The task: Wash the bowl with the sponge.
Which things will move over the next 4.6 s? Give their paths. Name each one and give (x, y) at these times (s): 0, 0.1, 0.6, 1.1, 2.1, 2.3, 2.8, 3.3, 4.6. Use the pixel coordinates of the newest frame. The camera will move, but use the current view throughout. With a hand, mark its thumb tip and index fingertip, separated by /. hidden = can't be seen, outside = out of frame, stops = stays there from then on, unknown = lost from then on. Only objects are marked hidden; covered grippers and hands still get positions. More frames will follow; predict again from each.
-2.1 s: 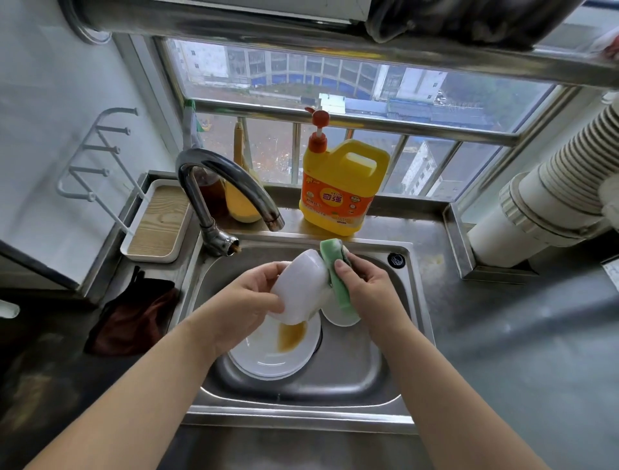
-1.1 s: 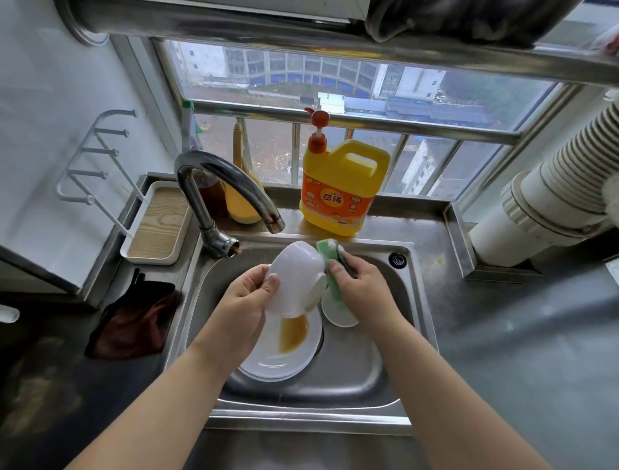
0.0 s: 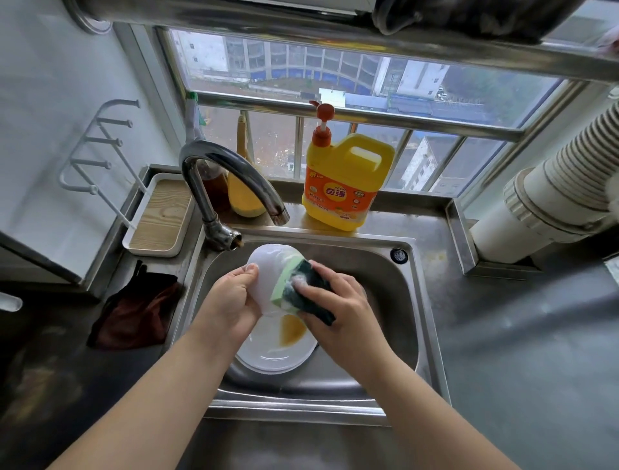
small white bowl: (272, 275) (274, 278) (268, 283) (289, 297) (302, 287) (298, 292) (301, 285) (302, 282) (308, 295)
green scouring sponge: (299, 288) (315, 294) (291, 286) (306, 256) (341, 270) (331, 272) (343, 282) (343, 279) (345, 302)
left hand: (258, 264)/(274, 263) (254, 264)/(266, 261) (260, 271)/(275, 271) (290, 281)/(293, 286) (283, 297)/(295, 281) (289, 289)/(299, 280) (282, 281)/(289, 280) (290, 278)/(291, 279) (301, 290)/(305, 283)
right hand: (300, 311)/(295, 281) (314, 315)/(309, 284) (295, 312)/(287, 277) (299, 263)/(302, 234) (340, 264)/(341, 252) (328, 268)/(333, 249) (337, 275)/(339, 261) (340, 270)/(336, 263) (341, 299)/(340, 289)

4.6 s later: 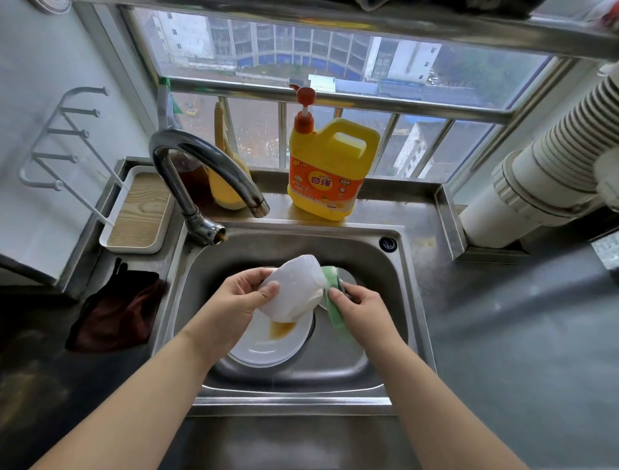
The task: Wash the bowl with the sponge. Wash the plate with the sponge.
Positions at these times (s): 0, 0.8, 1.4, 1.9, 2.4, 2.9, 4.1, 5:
small white bowl: (293, 288) (314, 296) (337, 284) (344, 284) stops
green scouring sponge: (333, 294) (331, 345) (330, 328) (325, 325) (307, 334) (309, 339) (311, 358) (308, 328)
large white plate: (266, 326) (266, 326) (266, 326) (266, 326) (267, 316) (273, 316) (268, 313) (275, 310)
left hand: (284, 284)/(289, 276) (304, 311)/(306, 303) (265, 309)/(267, 307) (245, 317)/(244, 316) (234, 318)/(218, 316) (233, 318)/(224, 312) (229, 312)/(232, 306) (238, 318)/(246, 297)
right hand: (328, 290)/(327, 280) (320, 344)/(319, 317) (322, 327)/(332, 302) (318, 325)/(330, 293) (299, 335)/(308, 308) (302, 341)/(310, 318) (305, 356)/(314, 322) (305, 332)/(311, 301)

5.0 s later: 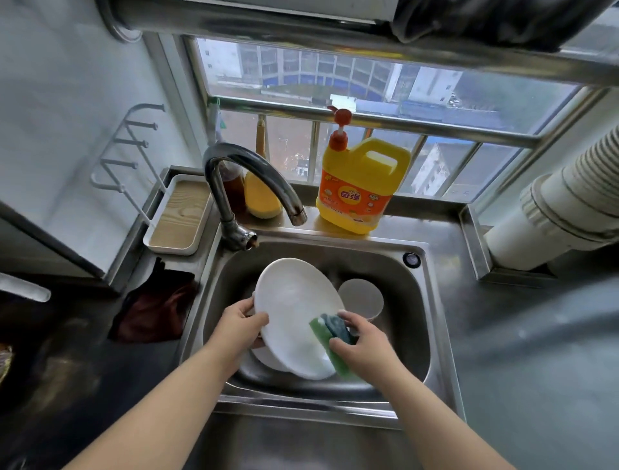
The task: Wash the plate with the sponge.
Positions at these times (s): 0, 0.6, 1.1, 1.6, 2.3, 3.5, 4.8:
green scouring sponge: (333, 336) (341, 295) (334, 325) (316, 321) (354, 314) (331, 317) (336, 326)
large white plate: (300, 317) (319, 313) (311, 296) (320, 289) (315, 285) (306, 285) (297, 291)
left hand: (267, 321)/(275, 302) (279, 325)/(289, 302) (275, 313)/(276, 283) (282, 304)/(284, 274) (277, 294)/(285, 274) (259, 289)/(270, 277) (265, 310)/(270, 283)
right hand: (331, 339)/(336, 310) (340, 302)/(340, 282) (337, 335)/(326, 313) (323, 333)/(308, 310) (358, 324)/(346, 304) (327, 357)/(331, 313) (328, 350)/(332, 320)

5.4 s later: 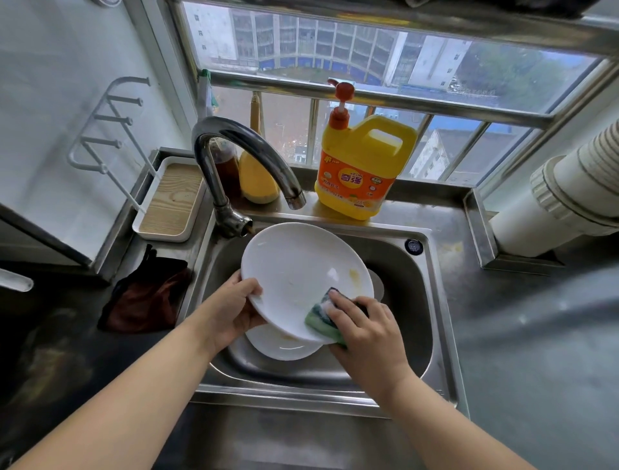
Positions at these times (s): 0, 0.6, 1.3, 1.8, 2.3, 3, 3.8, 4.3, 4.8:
green scouring sponge: (330, 316) (309, 326) (304, 322) (301, 318) (300, 322) (321, 319) (322, 316) (316, 317) (298, 323)
left hand: (265, 293)/(273, 269) (278, 309)/(282, 279) (269, 305)/(273, 285) (270, 302)/(275, 280) (264, 297)/(269, 277) (279, 298)/(281, 274) (278, 311)/(281, 287) (271, 309)/(275, 284) (273, 308)/(279, 285)
right hand: (333, 340)/(328, 308) (309, 345)/(307, 313) (305, 340)/(300, 314) (300, 337)/(299, 308) (300, 340)/(296, 313) (329, 339)/(315, 304) (321, 331)/(317, 305) (317, 333)/(311, 309) (298, 338)/(293, 312)

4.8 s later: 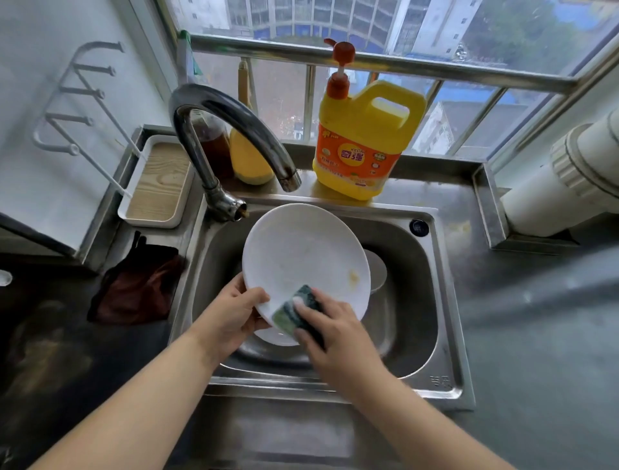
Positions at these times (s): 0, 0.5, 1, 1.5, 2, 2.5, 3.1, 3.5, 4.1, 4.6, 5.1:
green scouring sponge: (297, 313) (299, 307) (310, 304) (339, 307) (310, 316) (304, 316) (318, 303) (291, 309) (307, 320) (322, 306) (334, 302)
large white plate: (306, 270) (308, 265) (309, 266) (301, 277) (320, 276) (311, 274) (308, 282) (313, 277) (308, 279) (317, 275) (306, 278)
left hand: (270, 297)/(276, 273) (273, 291)/(280, 266) (273, 288)/(279, 265) (255, 271)/(265, 257) (289, 299)/(292, 269) (271, 299)/(279, 268) (265, 301)/(275, 265) (272, 292)/(281, 247) (263, 282)/(271, 249) (314, 313)/(314, 280) (283, 306)/(281, 270)
right hand: (297, 328)/(292, 301) (299, 324)/(294, 295) (307, 319)/(304, 291) (326, 344)/(333, 300) (304, 341)/(306, 300) (307, 337)/(293, 306) (326, 321)/(312, 298) (296, 325)/(285, 292) (294, 358)/(298, 297) (327, 329)/(319, 294) (330, 310)/(331, 280)

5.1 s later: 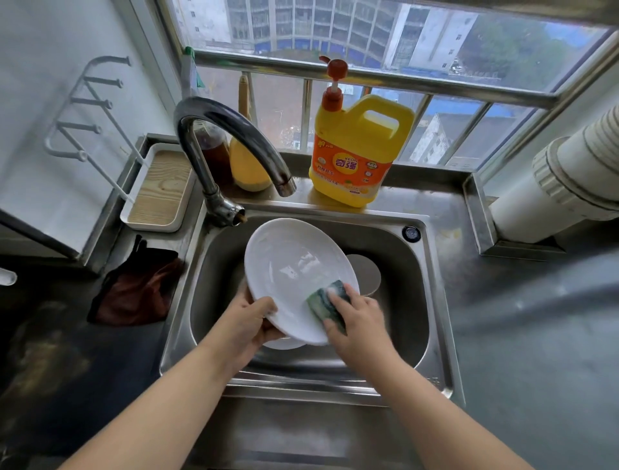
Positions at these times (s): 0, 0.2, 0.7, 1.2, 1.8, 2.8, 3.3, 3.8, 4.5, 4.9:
green scouring sponge: (328, 304) (301, 314) (301, 303) (306, 305) (327, 303) (303, 300) (310, 247) (355, 240) (315, 304) (300, 311)
large white plate: (301, 280) (302, 280) (301, 279) (299, 270) (292, 272) (298, 265) (332, 291) (304, 264) (292, 260) (296, 266)
left hand: (278, 307)/(277, 273) (273, 309)/(278, 276) (268, 310)/(278, 280) (266, 301)/(275, 271) (259, 295)/(267, 271) (259, 291)/(270, 267) (291, 310)/(305, 283) (279, 304)/(277, 261) (268, 295)/(268, 263) (269, 295)/(272, 264)
right hand: (324, 312)/(325, 283) (303, 329)/(296, 296) (306, 320)/(295, 286) (309, 323)/(297, 295) (329, 314)/(318, 293) (308, 319)/(295, 291) (307, 264)/(309, 224) (352, 252)/(360, 227) (317, 326)/(310, 294) (301, 333)/(293, 300)

